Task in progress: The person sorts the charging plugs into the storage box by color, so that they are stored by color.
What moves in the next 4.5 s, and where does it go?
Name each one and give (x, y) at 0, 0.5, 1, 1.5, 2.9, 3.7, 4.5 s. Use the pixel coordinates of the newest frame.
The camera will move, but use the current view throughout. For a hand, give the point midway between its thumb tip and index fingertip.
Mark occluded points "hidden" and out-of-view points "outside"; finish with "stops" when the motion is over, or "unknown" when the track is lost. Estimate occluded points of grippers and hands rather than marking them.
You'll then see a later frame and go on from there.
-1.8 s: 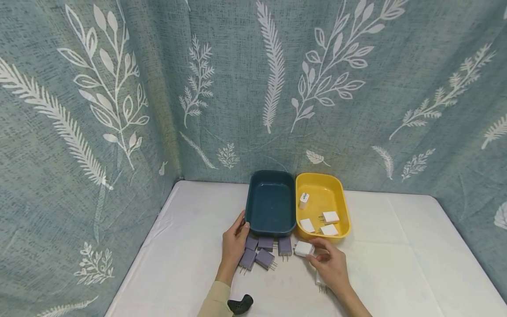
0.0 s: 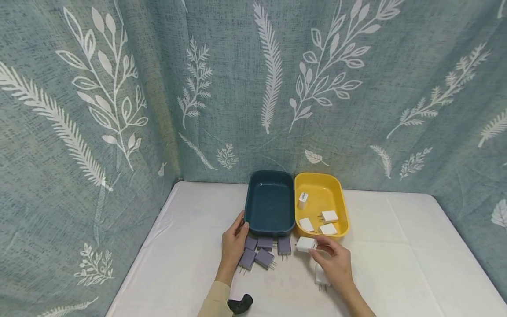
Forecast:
white charging plug: (306, 245) (306, 239) (305, 235) (310, 228) (312, 215) (312, 208) (308, 208)
right hand: (299, 240) (299, 236) (299, 230) (303, 225) (304, 212) (305, 206) (310, 200)

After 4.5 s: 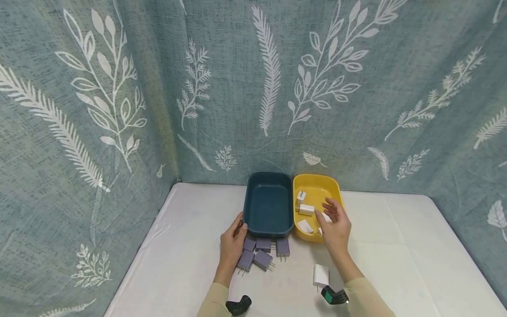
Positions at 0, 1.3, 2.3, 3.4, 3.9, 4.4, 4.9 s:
right hand: (308, 203) (308, 216) (309, 230) (308, 243) (307, 251) (305, 257) (305, 263)

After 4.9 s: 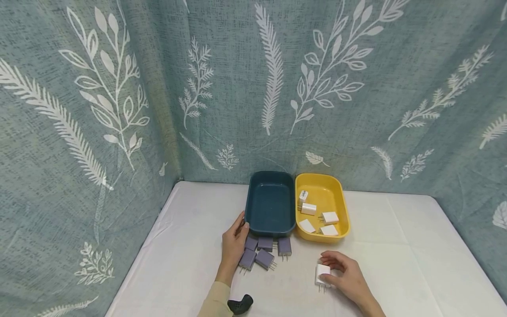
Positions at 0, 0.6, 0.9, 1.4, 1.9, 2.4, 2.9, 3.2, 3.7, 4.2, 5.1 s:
white charging plug: (322, 275) (323, 274) (322, 274) (321, 270) (320, 262) (319, 254) (319, 250) (318, 245) (320, 238) (324, 231) (327, 219)
right hand: (307, 261) (310, 264) (310, 266) (312, 261) (312, 255) (310, 250) (311, 247) (311, 243) (312, 235) (315, 227) (320, 215)

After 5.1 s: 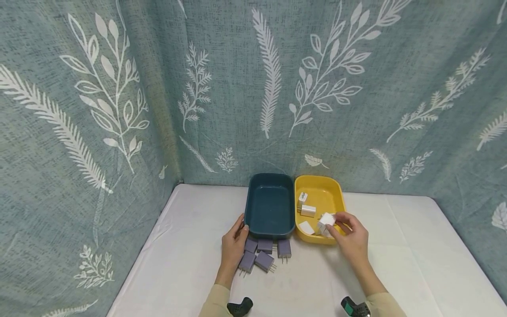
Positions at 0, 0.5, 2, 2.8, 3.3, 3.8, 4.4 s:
white charging plug: (326, 222) (331, 215) (315, 221) stops
right hand: (319, 218) (324, 212) (321, 197) (325, 218) (325, 225) (317, 224) (300, 231)

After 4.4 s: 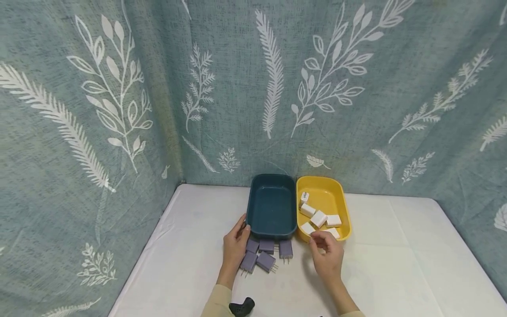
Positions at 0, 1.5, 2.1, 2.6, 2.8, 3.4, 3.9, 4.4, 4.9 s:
purple charging plug: (285, 249) (283, 252) (282, 256) (283, 258) (283, 257) (285, 251) (286, 247) (283, 235) (279, 225)
right hand: (300, 235) (276, 251) (273, 255) (272, 254) (274, 254) (277, 248) (277, 244) (274, 234) (270, 223)

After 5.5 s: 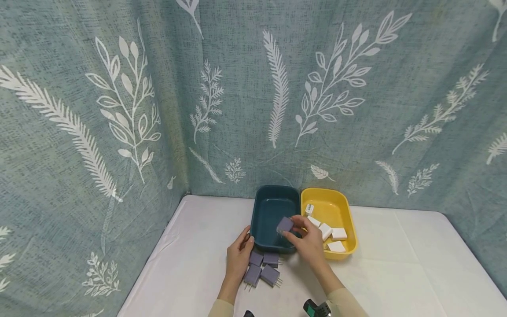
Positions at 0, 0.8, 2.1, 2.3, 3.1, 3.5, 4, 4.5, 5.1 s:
purple charging plug: (270, 276) (270, 276) (270, 276) (270, 276) (270, 276) (270, 276) (272, 273) (273, 270) (274, 260)
right hand: (275, 223) (272, 218) (276, 227) (275, 231) (269, 252) (264, 264) (264, 268) (265, 263) (266, 255)

